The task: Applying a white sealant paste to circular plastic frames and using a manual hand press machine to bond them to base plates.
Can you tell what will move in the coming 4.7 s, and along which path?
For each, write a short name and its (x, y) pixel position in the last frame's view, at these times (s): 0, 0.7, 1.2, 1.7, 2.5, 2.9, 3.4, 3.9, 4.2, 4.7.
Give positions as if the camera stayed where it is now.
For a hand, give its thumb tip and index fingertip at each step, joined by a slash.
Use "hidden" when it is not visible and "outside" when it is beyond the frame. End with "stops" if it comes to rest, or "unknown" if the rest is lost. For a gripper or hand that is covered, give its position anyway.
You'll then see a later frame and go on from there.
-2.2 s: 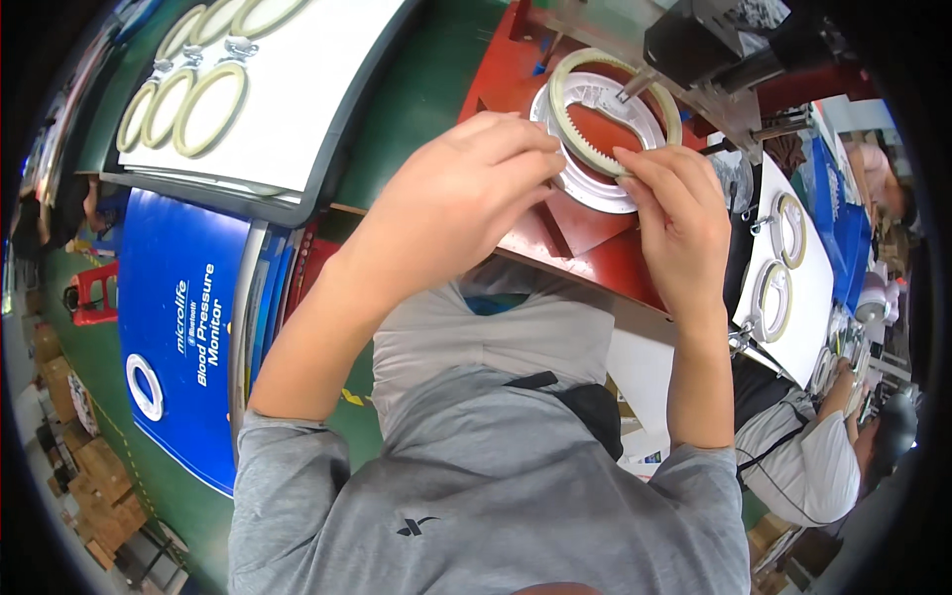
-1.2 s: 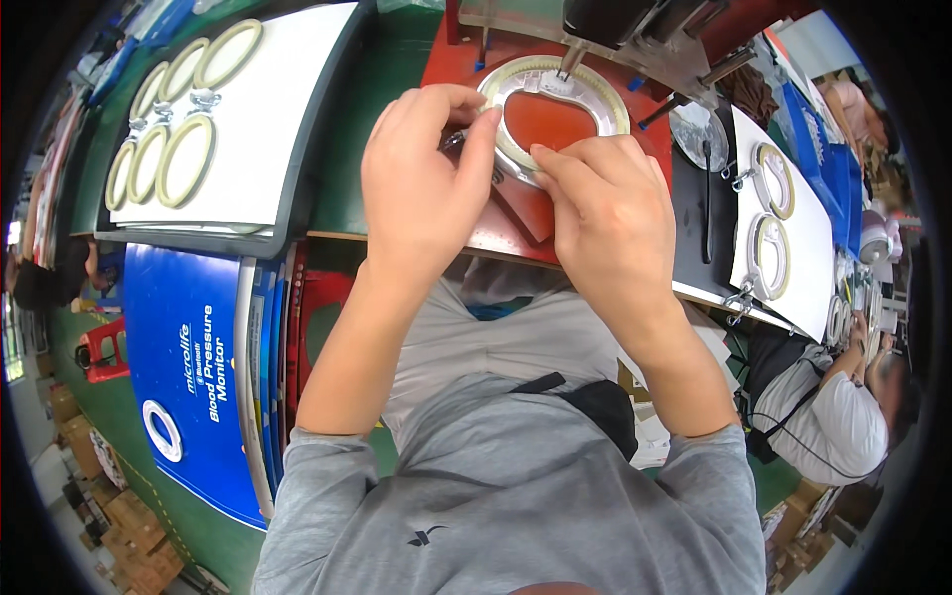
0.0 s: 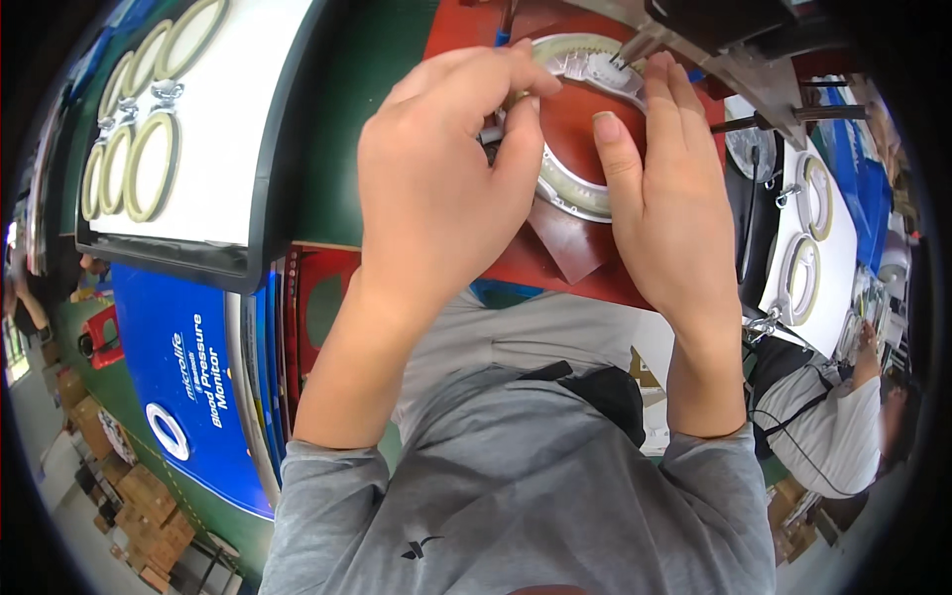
beige toothed ring with metal clasp: (580, 126) (595, 125) (576, 108) (620, 325) (844, 314) (829, 241) (838, 250) stops
white circular base plate: (580, 129) (593, 124) (574, 110) (618, 314) (842, 313) (828, 241) (838, 250) stops
white circular base plate: (167, 430) (167, 430) (167, 430) (167, 430) (167, 430) (167, 430) (167, 430) (166, 421) (148, 415) (570, 226)
left hand: (524, 100)/(538, 82) (530, 91)/(512, 51) (513, 77)/(466, 46) (551, 371)/(548, 300) (639, 439)/(649, 425) (607, 397)/(609, 384) (374, 293)/(379, 301) (177, 387)/(157, 398) (157, 403)/(147, 407) (531, 286)/(552, 260)

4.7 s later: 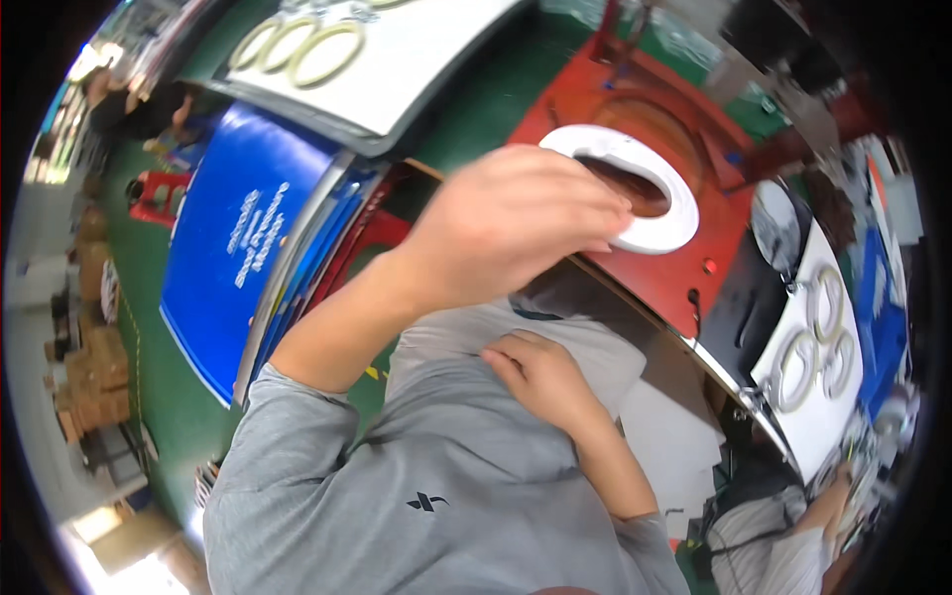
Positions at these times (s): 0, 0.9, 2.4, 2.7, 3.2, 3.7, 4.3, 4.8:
white circular base plate: (620, 187) (656, 162) stops
beige toothed ring with metal clasp: (327, 55) (337, 58) (513, 301) (554, 316) (640, 331) (613, 295) (604, 259) (593, 283)
black applicator brush: (766, 320) (766, 320) (766, 320) (766, 320) (766, 320) (772, 285) (792, 250) (798, 282)
left hand: (582, 234)/(603, 209) (376, 67)/(355, 44) (489, 248)/(497, 281) (522, 262)/(531, 260) (556, 301)/(576, 274) (555, 287)/(572, 256) (550, 251)/(565, 224) (536, 258)/(550, 225)
right hand: (493, 359)/(495, 353) (475, 361)/(480, 356) (504, 335)/(503, 338) (603, 319)/(579, 351) (727, 331)/(673, 367) (755, 296)/(770, 295) (791, 258)/(789, 267) (802, 312)/(797, 309)

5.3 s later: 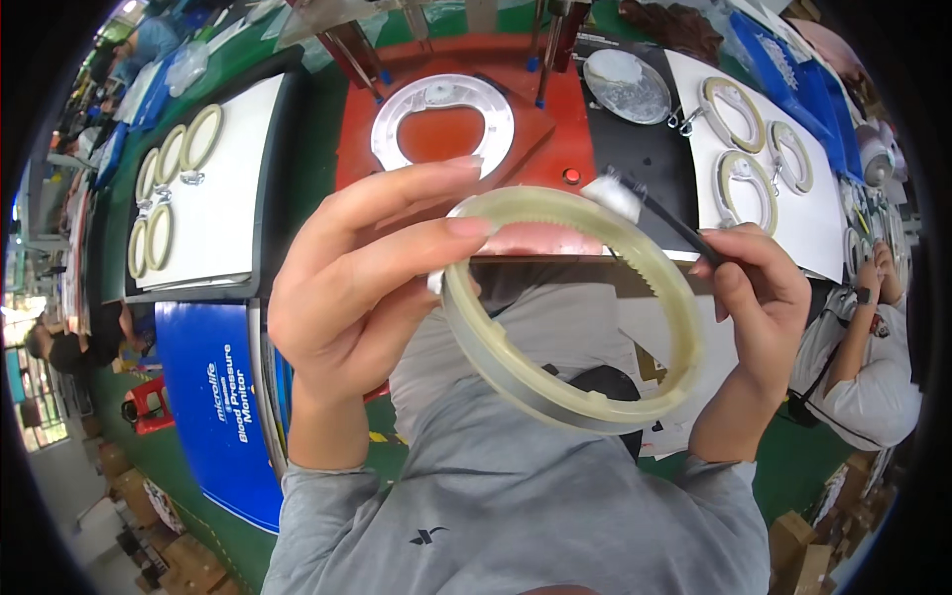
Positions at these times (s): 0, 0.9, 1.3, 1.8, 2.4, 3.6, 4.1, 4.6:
beige toothed ring with metal clasp: (571, 308) (582, 361) (531, 320) (460, 266) (471, 127) (518, 104) (505, 85) (492, 85)
black applicator brush: (672, 223) (676, 337) (673, 294) (652, 139) (649, 155) stops
left hand: (440, 276)/(469, 220) (498, 354)/(534, 329) (453, 353)/(485, 331) (366, 280)/(362, 234) (390, 154)/(375, 150) (550, 146)/(536, 96) (527, 120)/(500, 79) (524, 120)/(490, 91)
right hand: (714, 267)/(703, 233) (749, 414)/(747, 370) (738, 257)/(710, 250) (660, 186)/(663, 148) (413, 207)/(437, 176) unknown

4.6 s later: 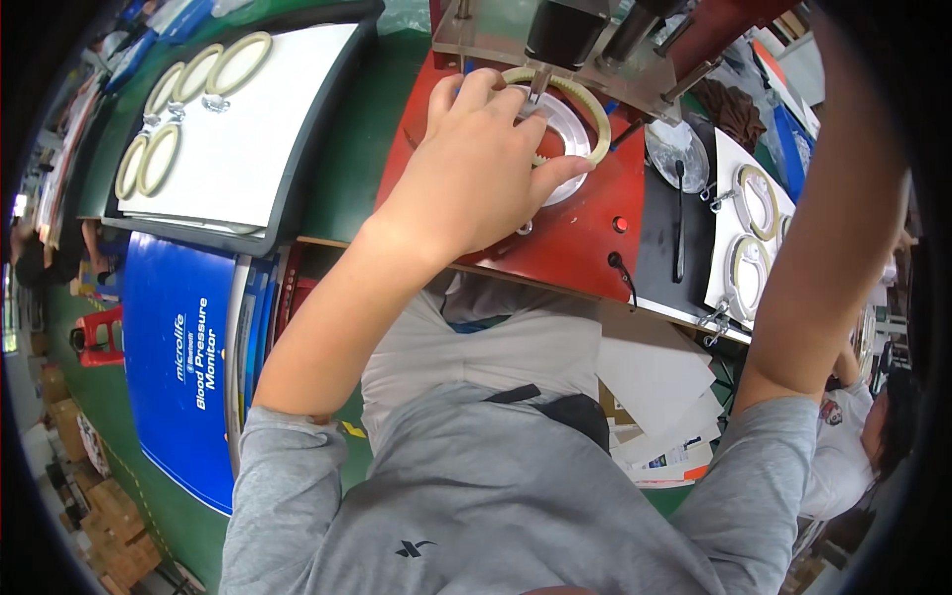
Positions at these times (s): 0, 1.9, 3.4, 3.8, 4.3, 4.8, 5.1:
white circular base plate: (541, 149) (541, 149) (480, 163) (486, 162) (480, 162) (489, 155) (488, 157)
beige toothed ring with metal clasp: (547, 122) (518, 133) (492, 126) (494, 129) (497, 130) (499, 146) (490, 154)
left hand: (569, 169)/(541, 126) (409, 189)/(404, 159) (438, 197)/(434, 188) (443, 202)/(442, 190) (430, 227)/(443, 193) (421, 224)/(435, 192) (428, 183)/(421, 165)

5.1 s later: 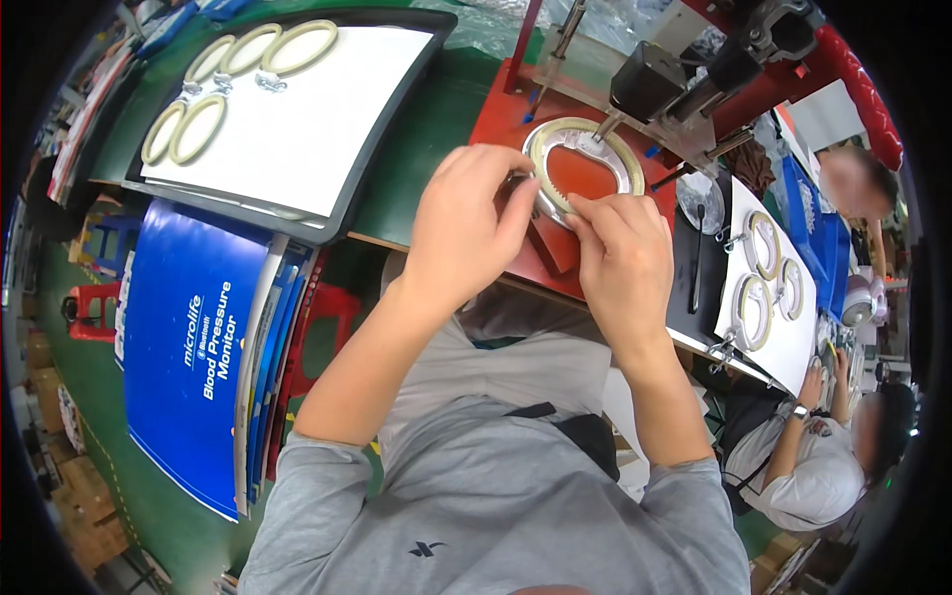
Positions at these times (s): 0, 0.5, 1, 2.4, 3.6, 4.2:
left hand: (528, 187)/(524, 169) (544, 164)/(544, 140) (542, 165)/(541, 142) (537, 162)/(541, 136) (537, 191)/(528, 173) (540, 198)/(529, 177)
right hand: (576, 221)/(576, 201) (579, 223)/(608, 179) (614, 191)/(649, 164) (631, 176)/(624, 146) (628, 177)/(614, 137) (626, 173)/(613, 136)

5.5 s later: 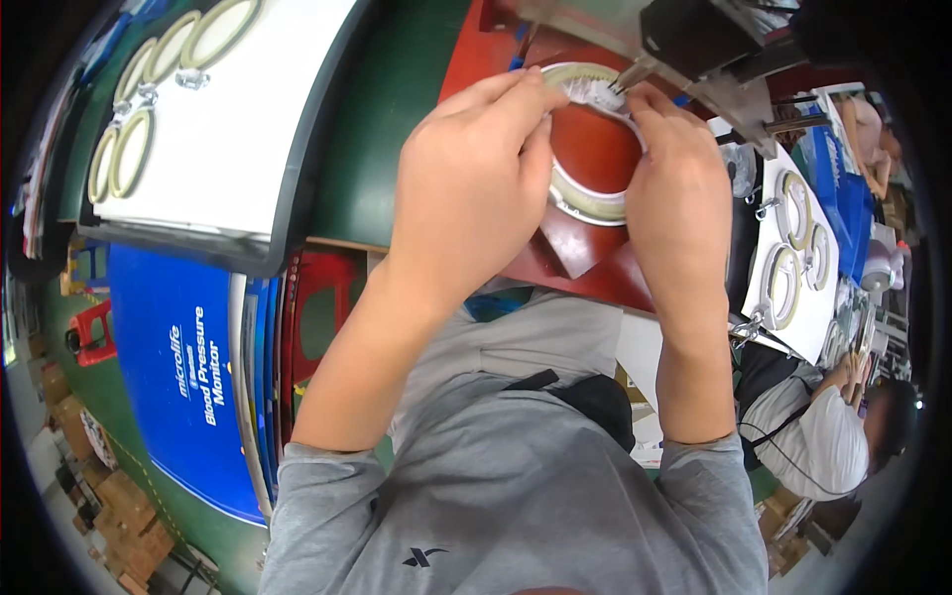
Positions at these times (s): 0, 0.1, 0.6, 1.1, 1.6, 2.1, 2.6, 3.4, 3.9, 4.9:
white circular base plate: (588, 144) (578, 145) (582, 145) (588, 142) (588, 141) (586, 140) (560, 130) (480, 187) (541, 294) (802, 334)
beige toothed ring with metal clasp: (588, 143) (578, 143) (582, 143) (588, 141) (588, 139) (587, 138) (561, 128) (482, 191) (543, 296) (802, 334)
left hand: (536, 117)/(551, 94) (530, 122)/(548, 99) (540, 120)/(553, 102) (548, 121)/(559, 108) (541, 122)/(542, 102) (534, 123)/(531, 94) (516, 104)/(486, 73) (476, 242)/(485, 223) (492, 354)/(504, 321) (549, 349)/(552, 330)

